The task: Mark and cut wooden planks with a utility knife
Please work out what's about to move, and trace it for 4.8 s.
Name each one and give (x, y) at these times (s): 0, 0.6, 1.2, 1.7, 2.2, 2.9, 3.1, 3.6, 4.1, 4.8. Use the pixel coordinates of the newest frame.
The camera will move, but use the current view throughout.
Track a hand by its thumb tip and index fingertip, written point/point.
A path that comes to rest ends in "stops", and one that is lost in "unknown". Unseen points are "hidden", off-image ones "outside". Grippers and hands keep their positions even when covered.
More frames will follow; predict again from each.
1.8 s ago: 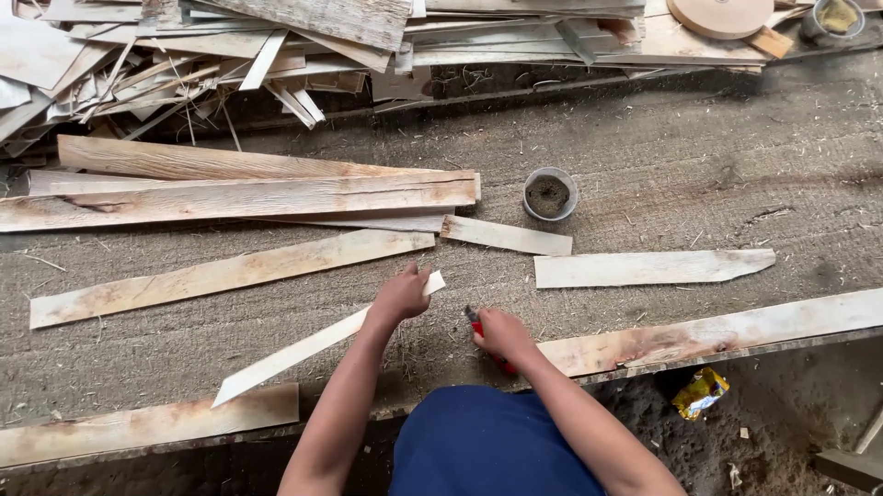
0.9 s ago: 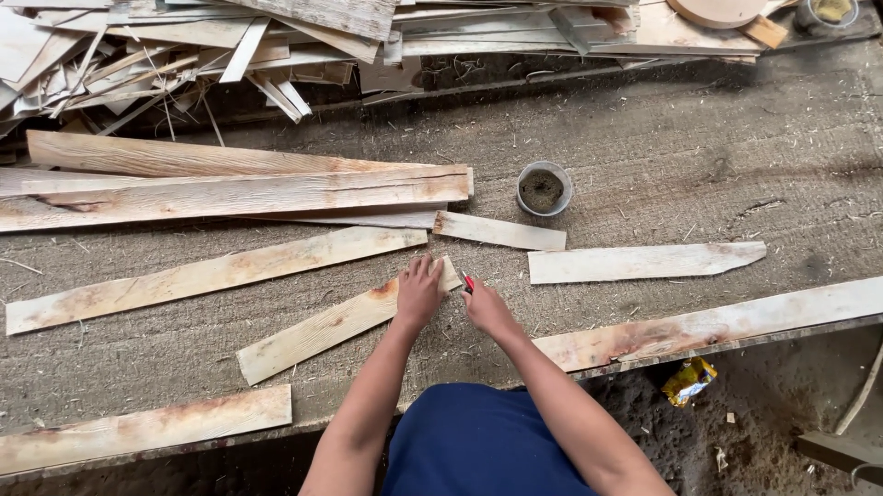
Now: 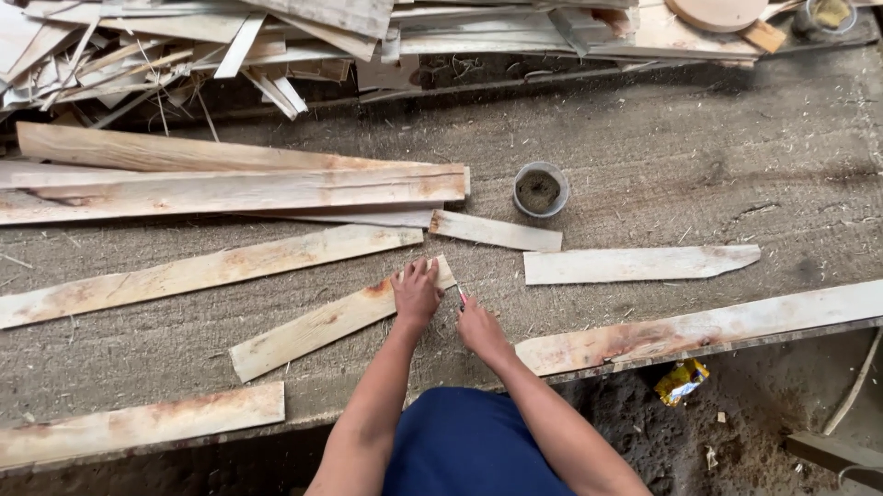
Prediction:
short pale plank with an orange knot: (342, 317) (342, 319) (342, 317) (366, 316) (398, 324) (404, 356) (411, 364) (424, 378) (427, 375) (423, 367)
red utility knife: (464, 299) (461, 294) (475, 306) (501, 281) (521, 317) (514, 291) stops
long pale plank with reddish stains: (143, 424) (143, 424) (143, 424) (143, 424) (143, 424) (143, 424) (143, 424) (143, 424) (143, 424) (69, 462)
left hand: (440, 291)/(435, 264) (440, 293)/(435, 266) (440, 293)/(435, 262) (467, 299)/(461, 258) (499, 319)/(500, 273) (515, 341)/(516, 296) (513, 366)/(521, 319) (522, 382)/(522, 341) (505, 369)/(490, 333) (271, 413)/(258, 391)
right hand: (456, 312)/(465, 317) (449, 310)/(462, 310) (463, 315)/(478, 317) (492, 285)/(494, 282) (519, 298)/(518, 306) (543, 310)/(539, 313) (521, 322)/(535, 304) (533, 315)/(549, 296) (531, 351)/(529, 339) (519, 353)/(527, 341)

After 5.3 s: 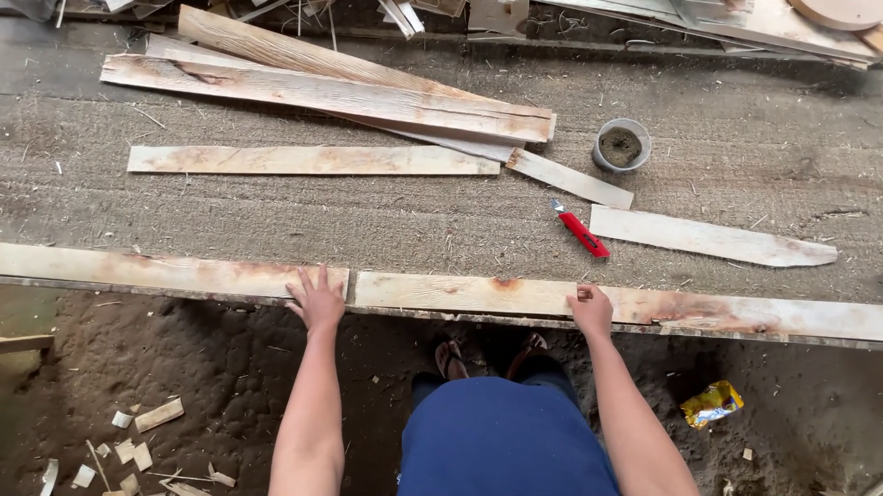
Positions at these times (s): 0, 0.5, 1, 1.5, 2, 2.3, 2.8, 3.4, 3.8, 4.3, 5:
short pale plank with an orange knot: (466, 293) (460, 293) (460, 294) (458, 295) (454, 294) (455, 294) (456, 294) (428, 283) stops
long pale plank with reddish stains: (174, 274) (187, 275) (198, 276) (186, 276) (189, 273) (186, 274) (184, 275) (92, 258) (92, 258) (92, 258) (155, 267)
left hand: (341, 283)/(324, 267) (345, 283)/(324, 266) (349, 284)/(326, 266) (349, 284)/(325, 268) (345, 284)/(321, 267) (346, 285)/(321, 268) (347, 286)/(326, 267) (344, 343)/(327, 325) (323, 465)/(331, 466) (211, 425)/(226, 418) (117, 407)/(124, 402)
right hand: (568, 300)/(576, 290) (570, 304)/(573, 295) (568, 307)/(569, 298) (566, 309)/(570, 299) (562, 309)/(564, 300) (559, 307)/(564, 300) (560, 306)/(563, 301) (533, 284)/(535, 285) (398, 293)/(399, 296) (188, 278)/(192, 280) (75, 282)/(77, 246)

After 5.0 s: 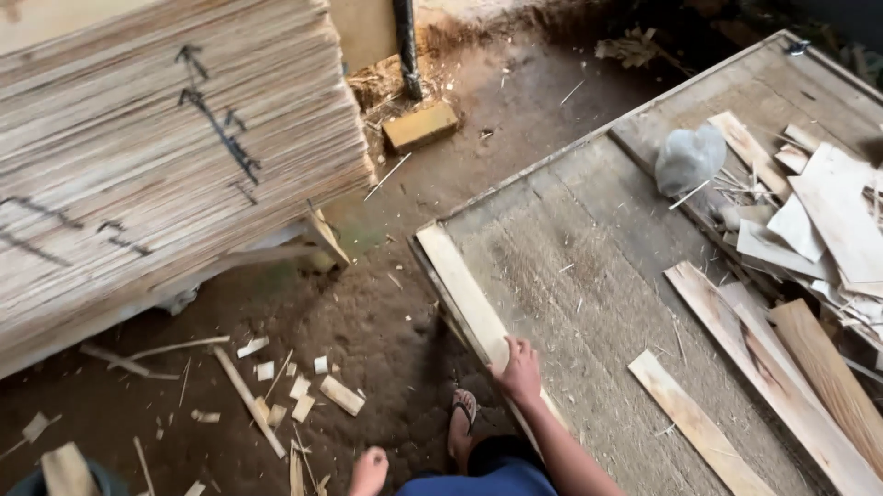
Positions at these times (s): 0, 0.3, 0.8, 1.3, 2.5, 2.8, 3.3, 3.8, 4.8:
long pale plank with reddish stains: (531, 386) (510, 376) (515, 388) (526, 416) (496, 380) stops
left hand: (386, 444)/(388, 441) (369, 299)/(366, 280) (391, 255)/(382, 230) (387, 260)/(380, 238) (462, 324)/(472, 308) (563, 401)/(570, 378) (647, 474)/(653, 457) outside outside
right hand: (484, 357)/(503, 330) (458, 343)/(471, 319) (457, 336)/(474, 315) (460, 346)/(475, 324) (514, 384)/(521, 375) outside outside outside outside

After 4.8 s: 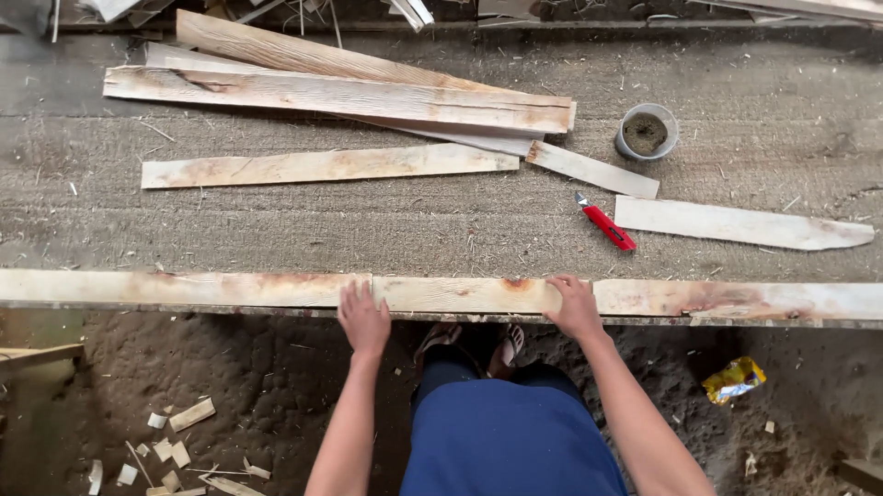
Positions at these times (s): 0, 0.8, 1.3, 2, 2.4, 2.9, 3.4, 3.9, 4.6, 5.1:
left hand: (383, 302)/(367, 284) (374, 303)/(345, 289) stops
right hand: (545, 315)/(546, 281) (481, 314)/(475, 278) (482, 316)/(476, 283) (485, 316)/(479, 283) stops

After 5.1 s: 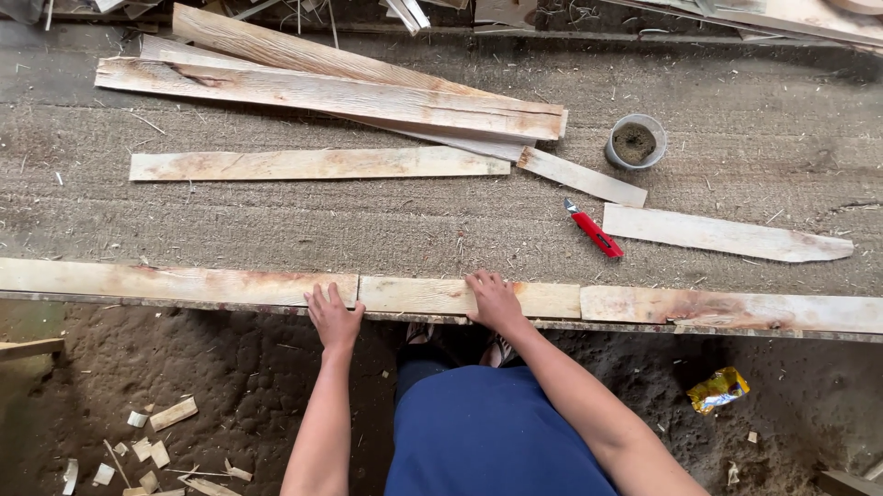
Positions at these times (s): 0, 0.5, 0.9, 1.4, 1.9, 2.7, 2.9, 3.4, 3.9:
red utility knife: (595, 231) (595, 231) (595, 231) (595, 231) (595, 231) (602, 217) (642, 208) (653, 217) (611, 210)
long pale plank with reddish stains: (179, 284) (175, 285) (173, 284) (171, 284) (225, 288) stops
whitish plank with a tapered end: (724, 236) (724, 236) (724, 236) (724, 236) (724, 236) (724, 236) (727, 234) (717, 235) (672, 220)
left hand: (356, 306)/(333, 285) (357, 306)/(334, 286) (358, 306)/(334, 286) (365, 306)/(339, 288) (411, 301)/(405, 279) (454, 271)/(438, 248) (458, 268)/(438, 242) (460, 267)/(438, 244) (456, 261)/(441, 256)
right hand: (470, 317)/(468, 283) (470, 314)/(466, 284) (471, 317)/(468, 283) (466, 313)/(469, 279) (535, 267)/(534, 266) (603, 234)/(607, 227) (657, 228)/(652, 218) (655, 238)/(658, 214) (616, 240)/(614, 202)

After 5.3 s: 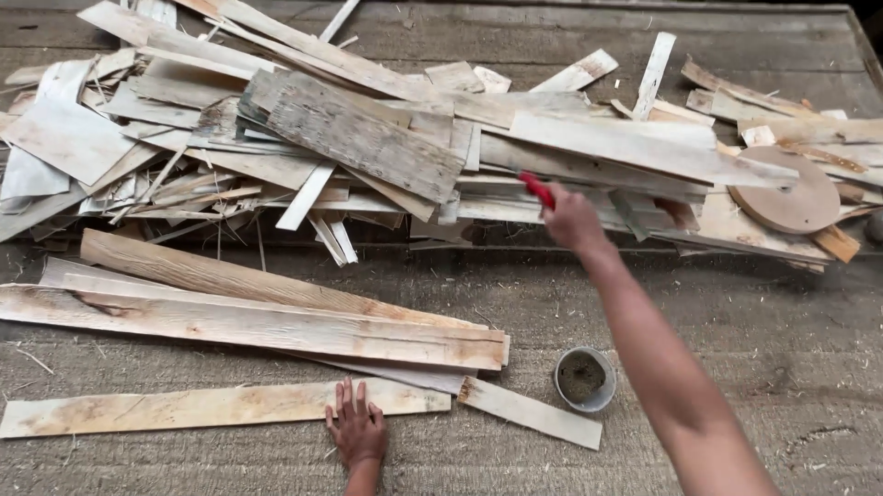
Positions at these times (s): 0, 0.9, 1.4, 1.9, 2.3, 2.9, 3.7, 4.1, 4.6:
red utility knife: (539, 190) (673, 359) (438, 332) (419, 332) (431, 317) (465, 245) (417, 323) (407, 332) (395, 358)
long cracked plank with a dark knot: (248, 327) (248, 327) (248, 327) (240, 328) (238, 321) (335, 177) stops
long brown wood-grain plank: (276, 287) (276, 287) (276, 287) (276, 287) (276, 287) (276, 287) (258, 288) (258, 291) (249, 309)
long smooth cream plank: hidden hidden hidden hidden hidden (286, 325) (290, 323) (286, 328) (266, 351)
long pinkish-gray plank: (276, 351) (276, 351) (276, 351) (276, 351) (276, 351) (276, 351) (259, 344) (265, 349) (271, 303)
right hand: (546, 207)/(540, 192) (669, 386)/(673, 377) (438, 369)/(441, 326) (434, 365)/(430, 324) (439, 359)/(439, 315) (453, 266)/(464, 249) (429, 356)/(429, 315) (412, 373)/(429, 331) (390, 386)/(409, 332)

